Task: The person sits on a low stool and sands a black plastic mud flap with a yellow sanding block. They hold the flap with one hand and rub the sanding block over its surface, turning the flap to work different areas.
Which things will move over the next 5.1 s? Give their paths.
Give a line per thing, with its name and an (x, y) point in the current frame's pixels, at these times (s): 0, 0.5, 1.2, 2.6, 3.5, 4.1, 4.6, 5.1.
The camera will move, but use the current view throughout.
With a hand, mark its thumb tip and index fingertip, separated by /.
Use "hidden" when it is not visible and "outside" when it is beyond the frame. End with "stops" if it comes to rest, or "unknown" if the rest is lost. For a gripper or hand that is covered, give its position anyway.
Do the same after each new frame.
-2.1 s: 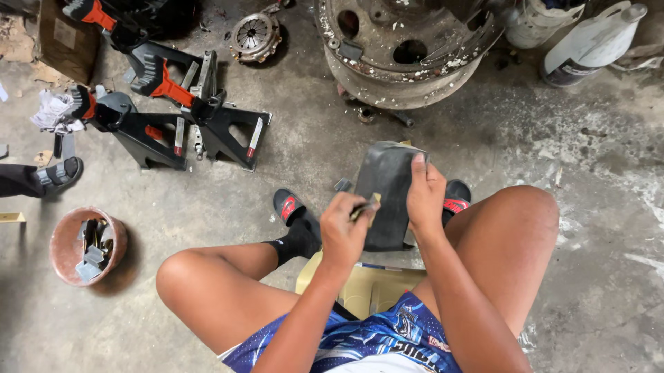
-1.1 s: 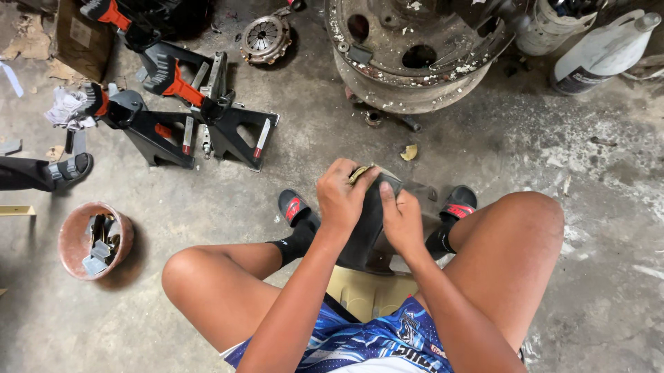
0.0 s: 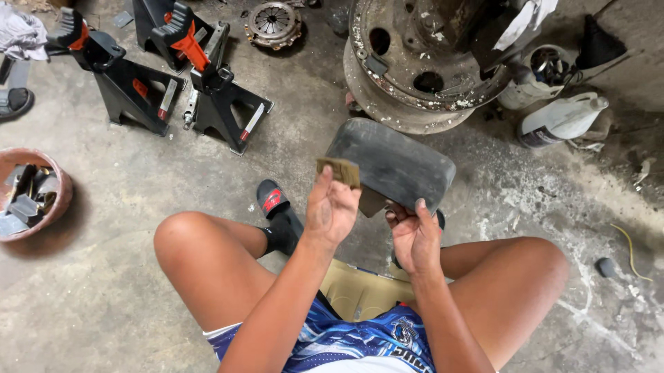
black plastic mud flap: (392, 166) (337, 182) (366, 194) (344, 145) (327, 157) (327, 158) (324, 154) (318, 148)
yellow sanding block: (339, 172) (342, 165) (407, 203) (403, 209) (376, 169) (383, 165) (328, 168) (357, 156)
left hand: (323, 168)/(331, 174) (327, 157)/(330, 158) (336, 147)/(346, 145) (301, 135)/(339, 139) (291, 147)/(335, 152) (293, 147)/(334, 149) (290, 148)/(327, 149) (286, 143)/(321, 142)
right hand: (422, 203)/(413, 195) (380, 232)/(389, 222) (407, 202)/(404, 191) (404, 208)/(406, 195) (384, 190)/(371, 155) (392, 180)/(379, 152) (347, 196)/(328, 163) (369, 182)/(354, 153)

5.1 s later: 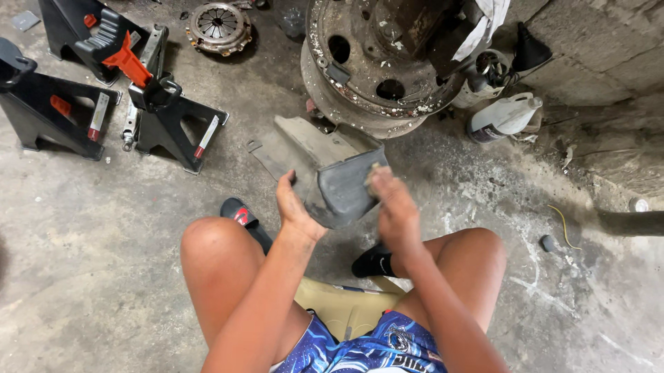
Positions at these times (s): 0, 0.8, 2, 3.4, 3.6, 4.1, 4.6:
black plastic mud flap: (327, 171) (325, 173) (319, 175) (321, 180) (313, 175) (319, 179) (323, 176)
yellow sanding block: (375, 180) (375, 199) (367, 196) (344, 222) (372, 225) (366, 216) (370, 198)
left hand: (294, 169)/(328, 164) (294, 167)/(325, 159) (287, 175)/(316, 165) (300, 168)/(325, 166) (301, 164)/(324, 165) (331, 182)/(336, 185) (328, 184)/(333, 183)
right hand: (388, 204)/(373, 178) (367, 221)/(385, 184) (374, 220)/(366, 184) (363, 237)/(347, 206) (375, 235)/(371, 214) (362, 217)/(375, 203) (364, 188)/(378, 195)

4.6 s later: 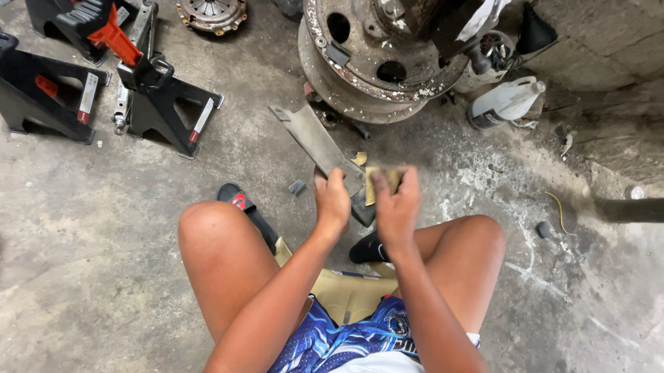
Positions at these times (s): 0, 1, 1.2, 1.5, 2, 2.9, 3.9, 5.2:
yellow sanding block: (382, 183) (417, 166) (389, 183) (383, 181) (392, 177) (370, 187) (390, 192) (374, 206)
left hand: (337, 170)/(342, 170) (333, 167)/(330, 159) (332, 165)/(330, 156) (331, 165)/(330, 158) (337, 165)/(327, 155) (337, 157)/(326, 157) (337, 164)/(327, 156) (336, 168)/(330, 155)
right hand: (376, 173)/(390, 181) (413, 158)/(413, 164) (386, 184)/(399, 162) (365, 205)/(381, 183) (383, 193)/(384, 167) (363, 206)/(372, 192) (391, 213)/(377, 191) (374, 211)/(370, 201)

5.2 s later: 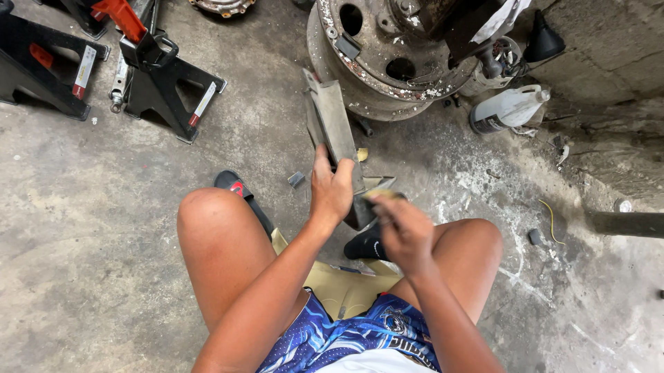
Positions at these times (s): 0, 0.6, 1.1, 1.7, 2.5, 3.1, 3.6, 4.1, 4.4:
yellow sanding block: (382, 199) (403, 189) (402, 189) (406, 185) (389, 191) (397, 186) (380, 204) (397, 189) (403, 186)
right hand: (381, 204)/(378, 193) (395, 197)/(395, 186) (391, 199)/(390, 186) (395, 193)/(395, 182) (384, 199)/(382, 187) (393, 201)/(390, 182) (378, 221)/(372, 193) (396, 208)/(390, 180) (397, 204)/(391, 182)

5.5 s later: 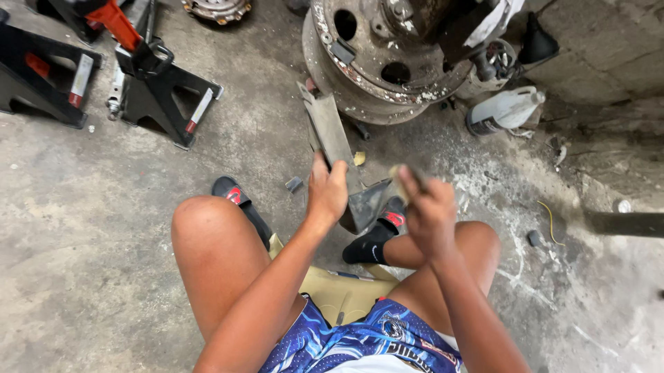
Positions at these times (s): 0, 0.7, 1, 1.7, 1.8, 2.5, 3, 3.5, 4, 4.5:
yellow sanding block: (405, 178) (395, 202) (396, 198) (418, 209) (410, 205) (388, 211) (363, 206) (364, 223) (361, 232) (394, 217)
left hand: (340, 160)/(336, 148) (342, 169)/(338, 151) (340, 167)/(337, 153) (328, 155)/(330, 147) (332, 162)/(334, 155) (323, 157)/(326, 143) (323, 156)/(324, 144) (329, 160)/(333, 146) (339, 163)/(342, 154) (334, 156)/(342, 153)
right hand: (416, 195)/(401, 169) (403, 215)/(388, 186) (402, 214)/(390, 181) (413, 225)/(408, 193) (410, 223)/(402, 189) (397, 229)/(381, 194) (374, 228)/(357, 194) (379, 231)/(354, 208) (381, 244)/(357, 217) (400, 229)/(391, 204)

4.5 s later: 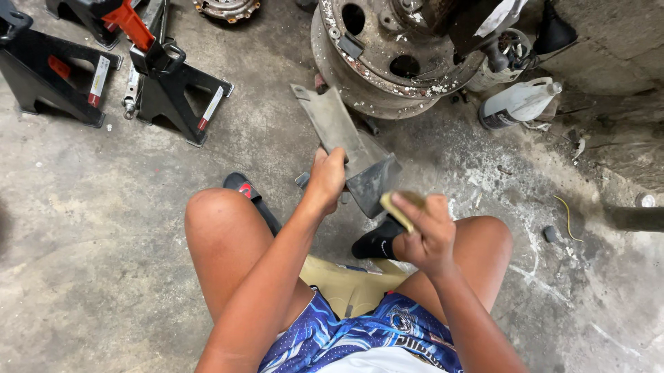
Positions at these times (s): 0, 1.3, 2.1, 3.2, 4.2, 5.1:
black plastic mud flap: (348, 152) (340, 160) (329, 160) (335, 161) (335, 160) (333, 152)
yellow sanding block: (400, 209) (426, 180) (395, 174) (426, 175) (424, 163) (411, 199)
left hand: (341, 149)/(349, 147) (351, 173)/(355, 171) (346, 170)/(348, 170) (351, 173)/(353, 173) (353, 174)/(354, 168) (336, 151)/(347, 152)
right hand: (407, 222)/(397, 196) (411, 195)/(421, 167) (394, 193)/(393, 158) (411, 191)/(424, 159) (413, 189)/(414, 158) (400, 206)/(411, 188)

